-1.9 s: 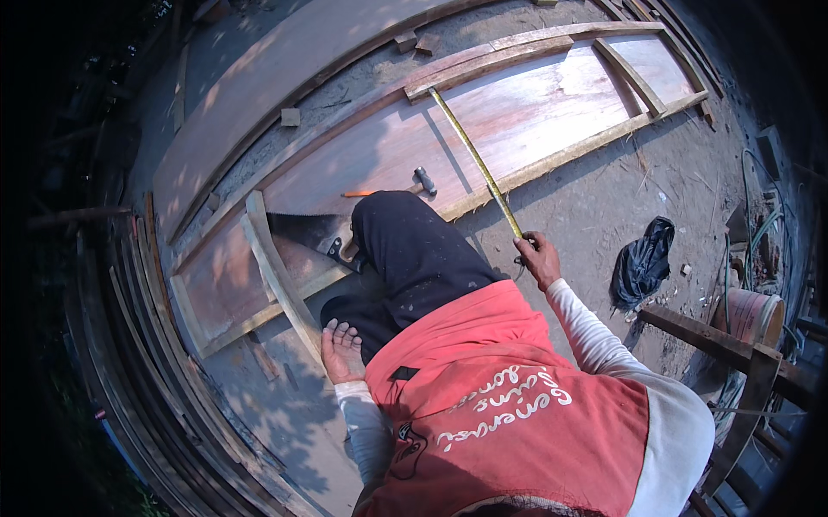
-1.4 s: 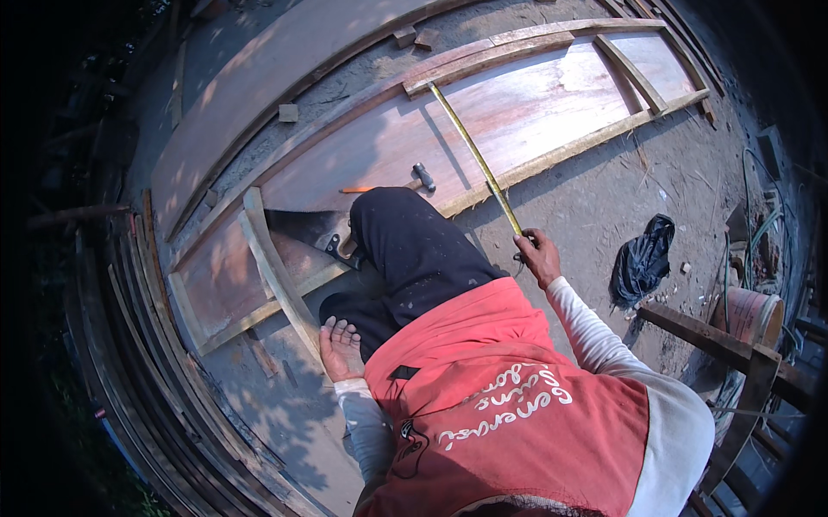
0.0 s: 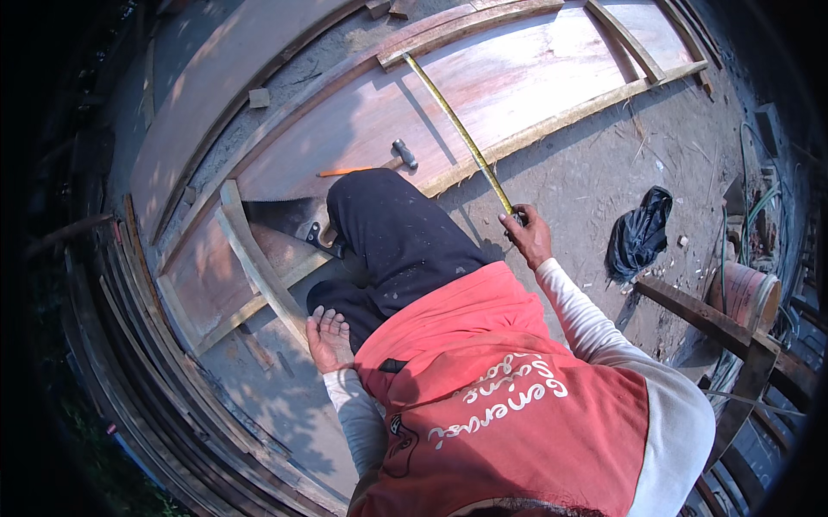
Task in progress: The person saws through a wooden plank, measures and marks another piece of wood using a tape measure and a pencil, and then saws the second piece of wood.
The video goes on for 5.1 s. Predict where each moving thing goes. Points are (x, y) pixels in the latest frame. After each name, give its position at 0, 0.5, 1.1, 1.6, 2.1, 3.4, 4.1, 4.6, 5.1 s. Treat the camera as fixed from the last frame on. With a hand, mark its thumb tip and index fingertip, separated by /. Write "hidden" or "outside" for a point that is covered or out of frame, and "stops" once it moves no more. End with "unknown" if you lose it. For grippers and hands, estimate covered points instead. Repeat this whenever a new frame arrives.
tape measure with yellow blade: (516, 217) (516, 210) (517, 205) (515, 202) (514, 197) (515, 200) (514, 207) (514, 213) (508, 215)
left hand: (307, 319)/(320, 308) (308, 308)/(323, 298) (312, 299)/(327, 290) unknown
right hand: (502, 218)/(515, 212) (500, 212)/(515, 203) (501, 211)/(516, 198) (499, 206)/(514, 196) (498, 201)/(513, 191) (497, 204)/(512, 196) (495, 211)/(509, 203) (497, 217)/(511, 208) (491, 218)/(506, 210)

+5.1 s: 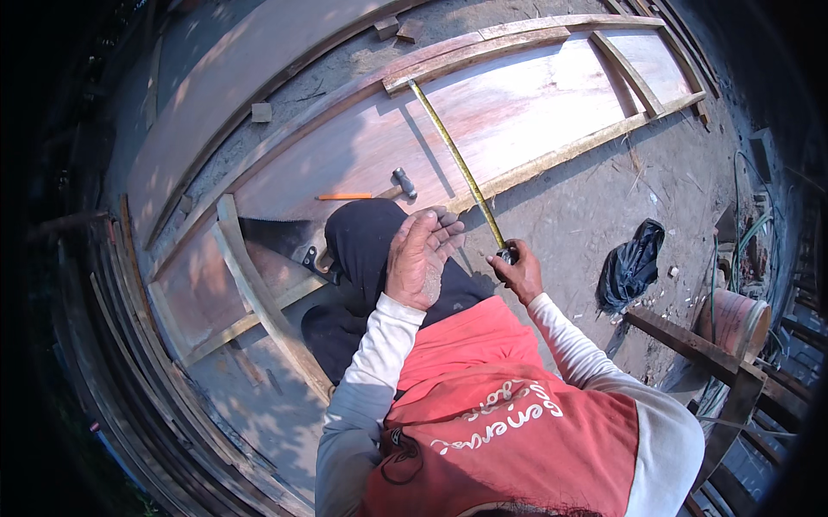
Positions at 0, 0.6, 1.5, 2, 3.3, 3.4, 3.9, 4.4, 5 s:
tape measure with yellow blade: (507, 255) (496, 250) (494, 240) (486, 247) (247, 398) (242, 395) (277, 438) (267, 416) (279, 415)
orange carpenter's pencil: (344, 196) (344, 196) (344, 196) (344, 196) (344, 196) (344, 196) (344, 196) (361, 215) (314, 220)
long pale wooden plank: (295, 352) (295, 352) (295, 352) (295, 352) (295, 352) (295, 352) (287, 388) (281, 368) (297, 373)
left hand: (426, 215)/(441, 211) (464, 186)/(472, 203) (460, 181)/(474, 188) (451, 184)/(472, 196) (247, 399)/(263, 405) (243, 398)/(258, 405) (257, 394)/(272, 401) (250, 373)/(264, 379) (261, 379)/(275, 381)
right hand: (490, 258)/(505, 248) (478, 252)/(493, 241) (477, 242)/(491, 232) (468, 250)/(484, 235) (305, 437)/(304, 420) (291, 422)/(292, 404) (274, 288)/(280, 270) (295, 271)/(296, 256) (237, 317)/(238, 311)

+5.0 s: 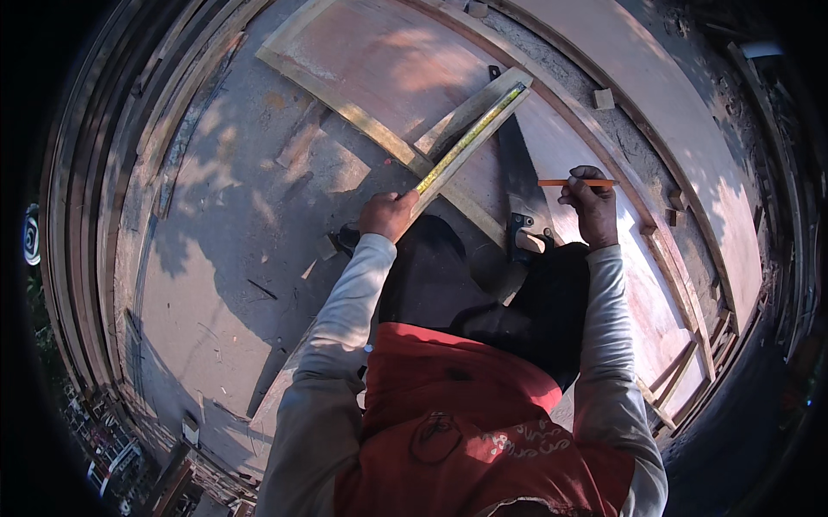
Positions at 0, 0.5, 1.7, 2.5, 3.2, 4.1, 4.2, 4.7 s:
orange carpenter's pencil: (577, 182) (451, 158) (434, 160) (433, 163) (435, 165) (440, 166) stops
long pale wooden plank: (399, 220) (412, 208) (415, 207) (414, 207) stops
right hand: (574, 178)/(571, 172) (420, 177)/(426, 163) (416, 166)/(421, 164) (413, 169)/(421, 169) (414, 171)/(420, 177) (413, 177)/(423, 175) (414, 176)/(424, 175) (423, 166)/(427, 170)

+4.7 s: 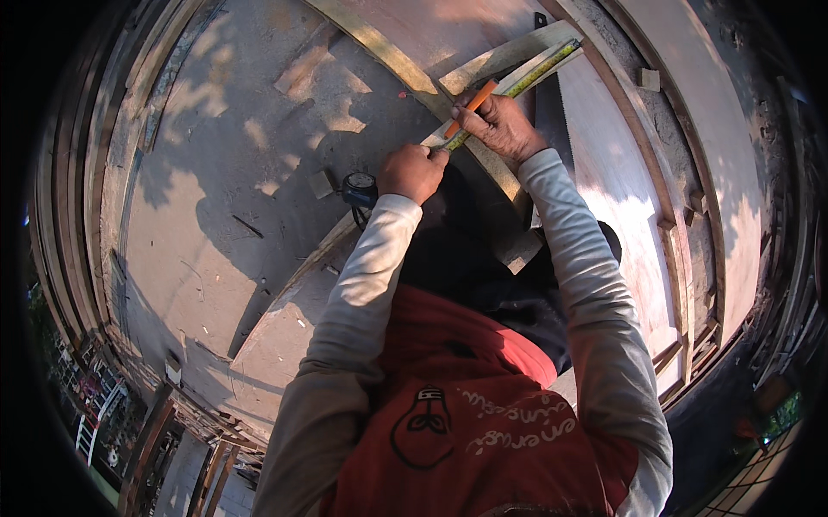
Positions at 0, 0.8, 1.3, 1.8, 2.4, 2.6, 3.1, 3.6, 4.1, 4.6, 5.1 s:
tape measure with yellow blade: (360, 190) (676, 266) (629, 318) (632, 274) (616, 299) (616, 299) (616, 299) (616, 299) (616, 299) (616, 299) hidden
orange carpenter's pencil: (471, 109) (602, 254) (644, 323) (634, 297) (624, 281) stops
long pale wooden plank: (430, 145) (435, 264) (435, 264) (436, 236) (383, 230) (308, 215) (282, 139) (295, 101) (334, 86) (354, 76) (347, 83)
hand saw: (550, 116) (550, 116) (550, 116) (550, 116) (555, 143) (536, 129) (560, 170) (550, 185) (495, 133) (483, 126) (485, 129)
left hand: (441, 147)/(429, 162) (680, 508)/(681, 490) (593, 382)/(609, 351) (427, 256)/(397, 209) (391, 247)/(373, 204) (336, 226)/(318, 180) (300, 152)/(289, 118) (332, 101)/(310, 82) (367, 82)/(345, 68) (377, 56)/(357, 61) (374, 62)/(353, 67)
right hand: (464, 104)/(464, 110) (611, 451)/(623, 383) (664, 383)/(659, 372) (652, 304)/(669, 301) (555, 269)/(558, 251) (532, 275)/(545, 254) (520, 351)/(543, 324) (520, 468)/(568, 405) (514, 283)/(532, 235) (534, 237)/(543, 198) (532, 235)/(540, 200)

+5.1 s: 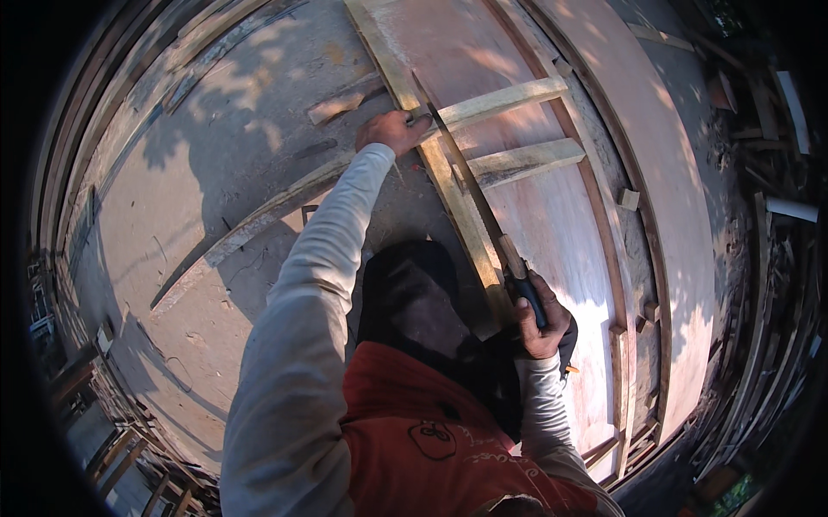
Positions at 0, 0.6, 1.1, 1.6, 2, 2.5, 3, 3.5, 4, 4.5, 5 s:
long pale wooden plank: (401, 131) (394, 125) (393, 122) (391, 118) (391, 116) (390, 115) (392, 103) (389, 111) (391, 110) (384, 106) (384, 100)
hand saw: (483, 209) (480, 207) (462, 167) (455, 162) (446, 145) (451, 148) (466, 160) (474, 195) (482, 211) (476, 198) (465, 169)
left hand: (429, 122)/(405, 118) (429, 117)/(408, 118) (419, 139)/(405, 121) (411, 137)/(402, 119) (411, 134)/(402, 112) (414, 135)/(405, 118) (412, 126)/(403, 106) stops
right hand: (521, 300)/(533, 274) (521, 306)/(533, 280) (507, 263)/(516, 235) (495, 248)/(505, 220) (486, 223)/(494, 197) (496, 238)/(505, 211) (509, 260)/(515, 228) (515, 305)/(523, 270) (525, 323)/(531, 286) (522, 294)/(523, 258) (507, 258)/(510, 225)

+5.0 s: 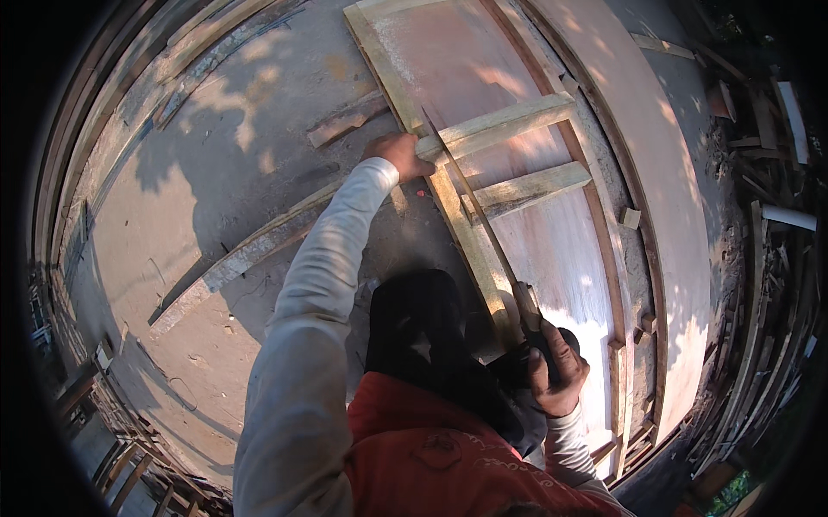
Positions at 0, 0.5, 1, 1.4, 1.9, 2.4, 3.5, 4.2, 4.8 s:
long pale wooden plank: (409, 151) (425, 156) (414, 154) (351, 215) (368, 185) (416, 161) (429, 152) (419, 148) (423, 158)
hand saw: (493, 239) (484, 195) (476, 181) (488, 233) (512, 207) (521, 289) (522, 239) (506, 218) (518, 272)
left hand: (434, 176)/(415, 152) (440, 174)/(423, 150) (443, 180)/(423, 150) (366, 233)/(337, 189) (367, 218)/(345, 176) (442, 189)/(418, 154) (450, 177)/(430, 149) (440, 171)/(421, 145) (443, 175)/(422, 153)
right hand: (533, 344)/(540, 314) (517, 303)/(527, 269) (516, 282)/(525, 248) (513, 309)/(525, 276) (531, 309)/(544, 277) (532, 395)/(549, 365) (532, 331)/(548, 299) (527, 309)/(537, 275) (534, 372)/(544, 344)

